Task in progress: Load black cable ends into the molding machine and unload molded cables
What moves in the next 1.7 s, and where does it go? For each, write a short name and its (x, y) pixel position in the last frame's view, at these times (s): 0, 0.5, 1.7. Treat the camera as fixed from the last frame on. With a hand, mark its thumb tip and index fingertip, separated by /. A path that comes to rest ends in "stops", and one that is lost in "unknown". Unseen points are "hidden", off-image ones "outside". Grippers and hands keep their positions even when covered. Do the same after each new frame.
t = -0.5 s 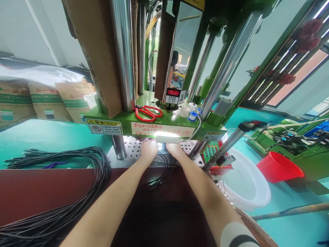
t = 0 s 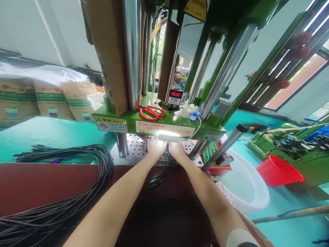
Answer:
left hand: (164, 140)/(161, 140) (160, 143)/(161, 144) (162, 148)/(162, 145)
right hand: (171, 144)/(168, 144) (167, 145)/(165, 144) (164, 150)/(164, 142)

